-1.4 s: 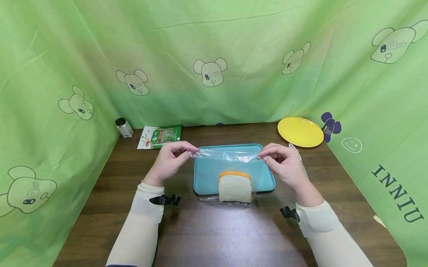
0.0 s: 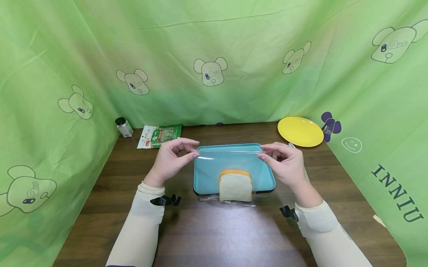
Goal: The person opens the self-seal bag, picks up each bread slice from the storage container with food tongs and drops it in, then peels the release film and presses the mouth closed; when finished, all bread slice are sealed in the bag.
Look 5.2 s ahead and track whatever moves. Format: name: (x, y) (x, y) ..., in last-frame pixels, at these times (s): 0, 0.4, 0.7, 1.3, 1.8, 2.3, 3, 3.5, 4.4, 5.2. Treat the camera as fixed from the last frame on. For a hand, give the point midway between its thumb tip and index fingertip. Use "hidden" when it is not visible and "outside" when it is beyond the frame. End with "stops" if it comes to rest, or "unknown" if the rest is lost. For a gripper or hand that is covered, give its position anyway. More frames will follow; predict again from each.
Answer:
right hand: (265, 153) (266, 155) (263, 157) (255, 156) (260, 158) (236, 156) (217, 158) (224, 157) (244, 159) (254, 158)

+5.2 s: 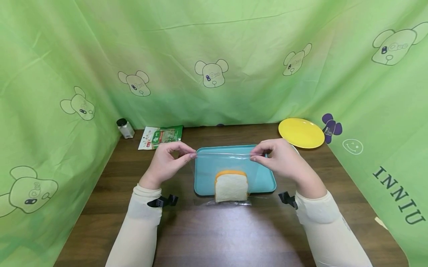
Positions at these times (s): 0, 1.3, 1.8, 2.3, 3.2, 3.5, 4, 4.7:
clear self-seal bag with bread slices: (225, 179) (221, 174) (202, 175) (179, 182) (154, 186) (159, 182) (162, 176) (165, 176)
left hand: (196, 156) (186, 154) (164, 153) (138, 159) (112, 162) (119, 156) (128, 146) (136, 143)
right hand: (255, 160) (258, 160) (238, 161) (213, 170) (183, 172) (183, 165) (187, 153) (188, 150)

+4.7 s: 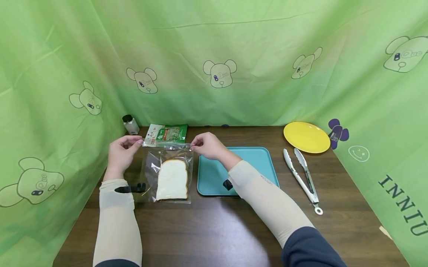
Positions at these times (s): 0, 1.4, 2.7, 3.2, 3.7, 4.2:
left hand: (141, 140) (149, 147) (153, 148) (152, 147) (153, 144) unknown
right hand: (193, 149) (194, 149) (198, 147) (203, 145) (216, 144) unknown

